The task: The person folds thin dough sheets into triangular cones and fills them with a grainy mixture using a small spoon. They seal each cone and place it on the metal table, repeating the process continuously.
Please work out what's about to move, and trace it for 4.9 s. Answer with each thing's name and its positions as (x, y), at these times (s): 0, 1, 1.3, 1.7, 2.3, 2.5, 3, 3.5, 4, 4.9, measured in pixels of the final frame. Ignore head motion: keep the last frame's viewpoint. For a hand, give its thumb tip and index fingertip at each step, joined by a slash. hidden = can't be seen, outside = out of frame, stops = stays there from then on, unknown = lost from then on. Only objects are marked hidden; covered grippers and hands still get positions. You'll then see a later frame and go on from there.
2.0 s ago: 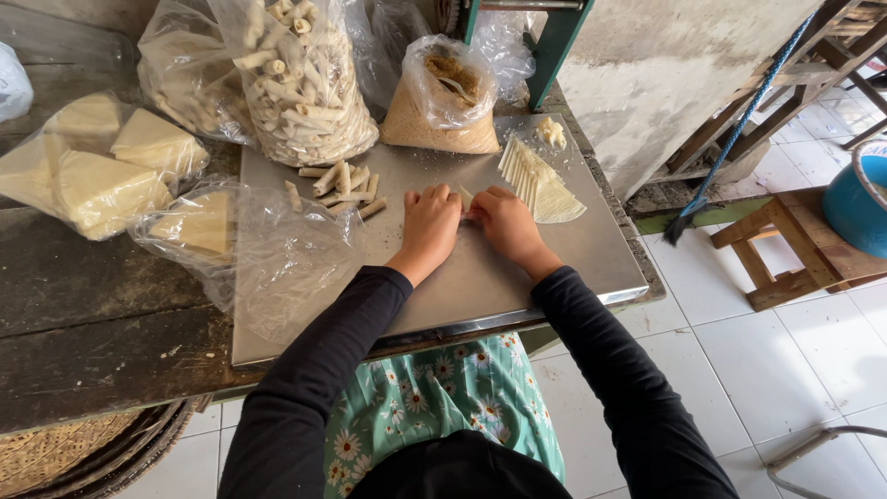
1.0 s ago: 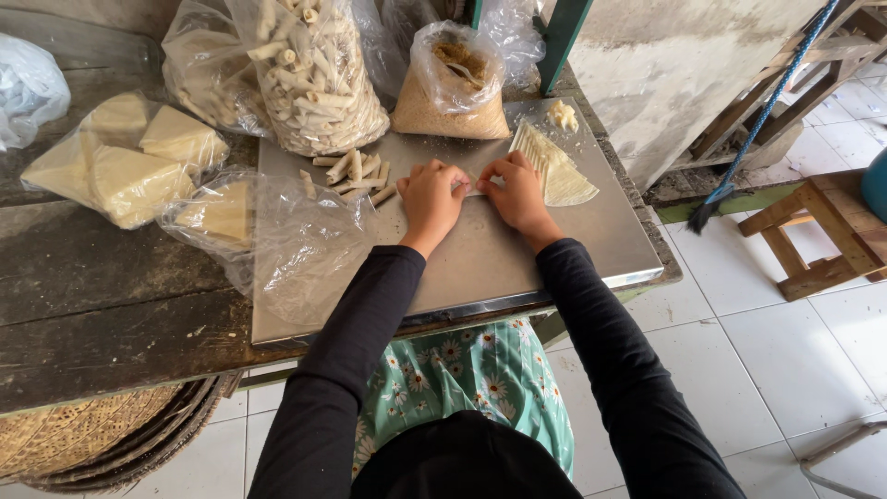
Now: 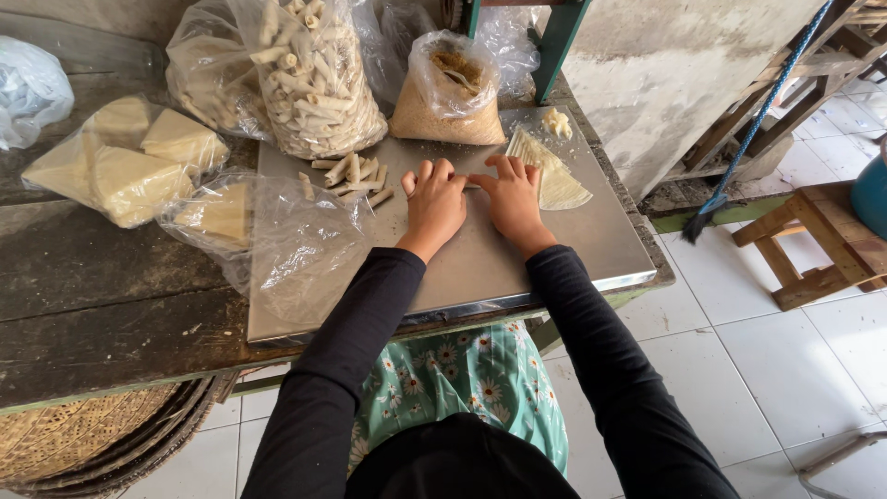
small plastic spoon: (459, 79) (459, 79) (459, 79) (459, 79) (459, 79) (459, 79) (459, 79) (467, 72) (468, 68) (491, 186)
thin triangular dough sheet: (565, 190) (560, 190) (558, 190) (564, 187) (578, 185) (580, 182) (455, 193) (474, 201) (467, 204) (469, 207)
left hand: (457, 196)/(465, 186) (346, 172)/(334, 170) (384, 172)/(370, 154) (540, 206)/(551, 205) (538, 206)/(546, 204) (535, 198)/(539, 195) (444, 190)/(442, 189) (457, 208)/(444, 204) (452, 204)/(444, 197) (442, 213)/(440, 200)
right hand: (493, 190)/(471, 177) (561, 177)/(545, 162) (553, 220)/(553, 206) (568, 198)/(569, 195) (597, 180)/(601, 182) (604, 174)/(605, 175) (456, 206)/(455, 199) (479, 72)/(482, 69) (492, 44)/(483, 50) (527, 169)/(515, 171)

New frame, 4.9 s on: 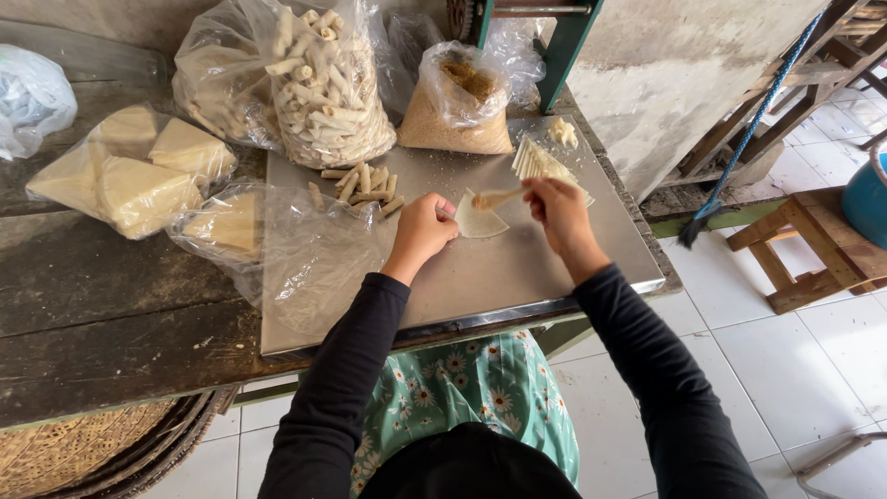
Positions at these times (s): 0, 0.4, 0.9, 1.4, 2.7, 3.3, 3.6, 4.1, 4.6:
small plastic spoon: (499, 197) (490, 210) (504, 217) (502, 65) (461, 82) stops
left hand: (452, 225)/(450, 212) (453, 225)/(450, 210) (453, 222)/(451, 209) (456, 207)/(455, 207) (468, 216)/(464, 212) (466, 216)/(462, 216) (467, 214)/(462, 208) stops
right hand: (536, 181)/(524, 183) (518, 205)/(511, 204) (531, 226)/(525, 220) (523, 69)/(516, 60) (480, 221)/(480, 209) (478, 222)/(476, 217) (477, 217)/(480, 209) (484, 222)/(481, 215) (476, 211)/(485, 206)

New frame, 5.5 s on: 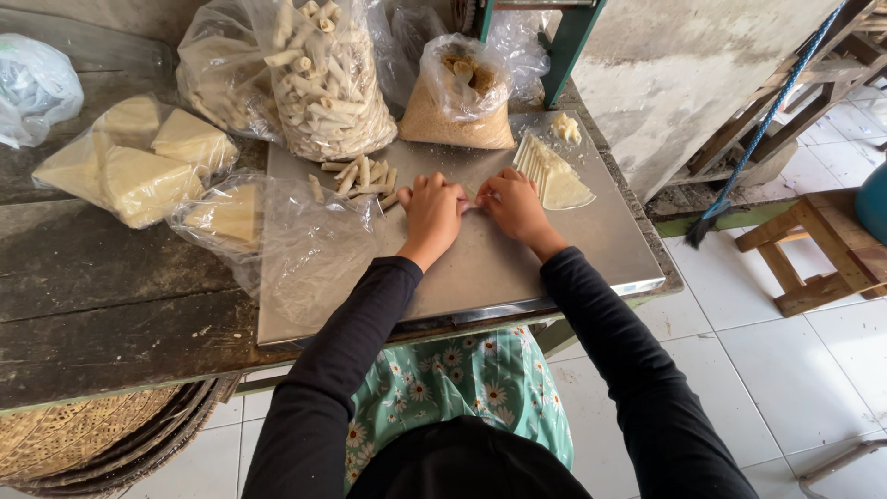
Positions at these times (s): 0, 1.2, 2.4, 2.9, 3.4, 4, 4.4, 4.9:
thin triangular dough sheet: (470, 204) (395, 141) (464, 233) hidden hidden hidden hidden hidden
thin triangular dough sheet: (568, 191) (568, 191) (561, 175) (602, 147) (470, 183) (469, 202) (461, 195) (461, 197)
left hand: (467, 204)/(465, 203) (388, 138)/(373, 143) (524, 196)/(517, 182) (473, 225)/(473, 210) (354, 150)/(354, 150) (473, 224)/(450, 214) (467, 222)/(447, 217) (465, 222)/(445, 218)
right hand: (479, 201)/(482, 197) (548, 171)/(551, 177) (562, 185)/(565, 184) (623, 129)/(623, 131) (472, 215)/(471, 211) (471, 93)/(480, 70) (472, 71)/(469, 59) (471, 63)/(468, 62)

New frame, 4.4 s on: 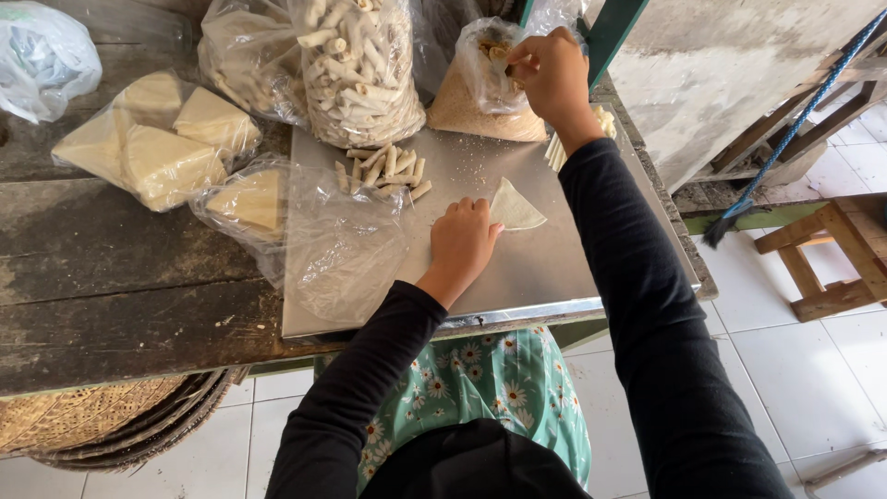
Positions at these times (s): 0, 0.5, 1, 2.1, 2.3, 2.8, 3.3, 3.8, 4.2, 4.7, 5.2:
small plastic spoon: (503, 60) (500, 60) (515, 51) (537, 56) (540, 57) (554, 135) (525, 215) (534, 229) (543, 222) (526, 230) (564, 173)
left hand: (501, 229)/(481, 222) (499, 228)/(478, 223) (496, 228)/(479, 222) (497, 220)/(490, 219) (496, 221)/(490, 217) (492, 222)/(488, 216) (488, 220)/(483, 210) (487, 219)/(482, 208) (486, 216)/(484, 211) (483, 218)/(478, 207) (489, 224)/(483, 204)
right hand: (515, 71)/(513, 59) (514, 63)/(511, 61) (534, 28)/(544, 32) (578, 37)/(564, 40) (582, 39)/(568, 41) (613, 124)/(597, 127) (564, 211)/(553, 211) (565, 254)/(555, 242) (576, 241)/(567, 231) (556, 248)/(544, 237) (596, 190)/(594, 191)

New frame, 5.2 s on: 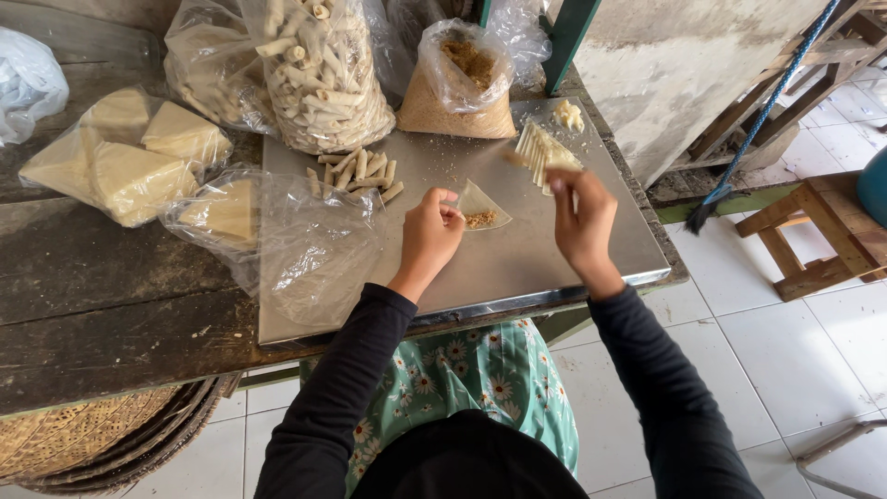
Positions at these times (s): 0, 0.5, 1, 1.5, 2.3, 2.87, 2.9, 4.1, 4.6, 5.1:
small plastic spoon: (524, 161) (473, 76) stops
left hand: (459, 216)/(453, 197) (475, 214)/(463, 195) (467, 216)/(467, 194) (472, 215)/(472, 202) (464, 217)/(466, 213) (469, 222)/(466, 218) (471, 223)/(467, 218) (473, 212)/(468, 208) (469, 198)/(464, 199) (465, 198)/(459, 201)
right hand: (557, 176)/(555, 177) (491, 120)/(499, 98) (508, 220)/(518, 214) (488, 216)/(490, 206) (480, 226)/(477, 218) (482, 222)/(478, 215) (482, 221)/(478, 215) (486, 213)/(487, 209) (479, 197)/(487, 194) (480, 198)/(486, 193)

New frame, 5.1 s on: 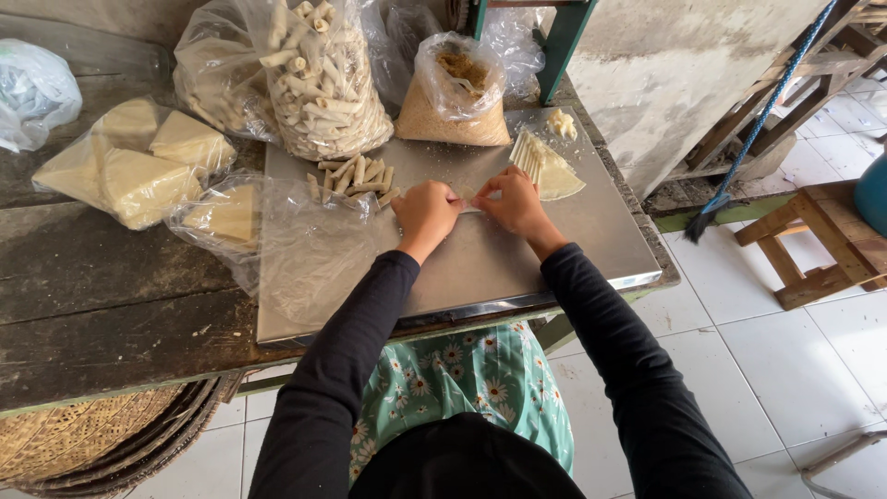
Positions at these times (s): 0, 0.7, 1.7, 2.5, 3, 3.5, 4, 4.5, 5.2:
small plastic spoon: (462, 83) (462, 83) (462, 83) (462, 83) (462, 83) (462, 83) (457, 72) (476, 68) (491, 59)
thin triangular dough sheet: (470, 205) (472, 210) (424, 162) hidden hidden hidden hidden hidden hidden
thin triangular dough sheet: (560, 180) (560, 180) (560, 180) (557, 169) (578, 135) (488, 198) (483, 195) (475, 195) (483, 196)
left hand: (461, 201)/(454, 204) (460, 210)/(456, 212) (420, 165)/(408, 163) (537, 210)/(536, 186) (552, 207)/(548, 183) (468, 183)/(467, 206) (472, 200)/(466, 201) stops
right hand: (475, 201)/(481, 197) (480, 213)/(486, 208) (545, 180)/(551, 179) (568, 163)/(569, 165) (585, 110)/(585, 110) (490, 156)/(487, 148) (468, 66)/(466, 62) (514, 47)/(501, 52) (530, 40)/(515, 45)

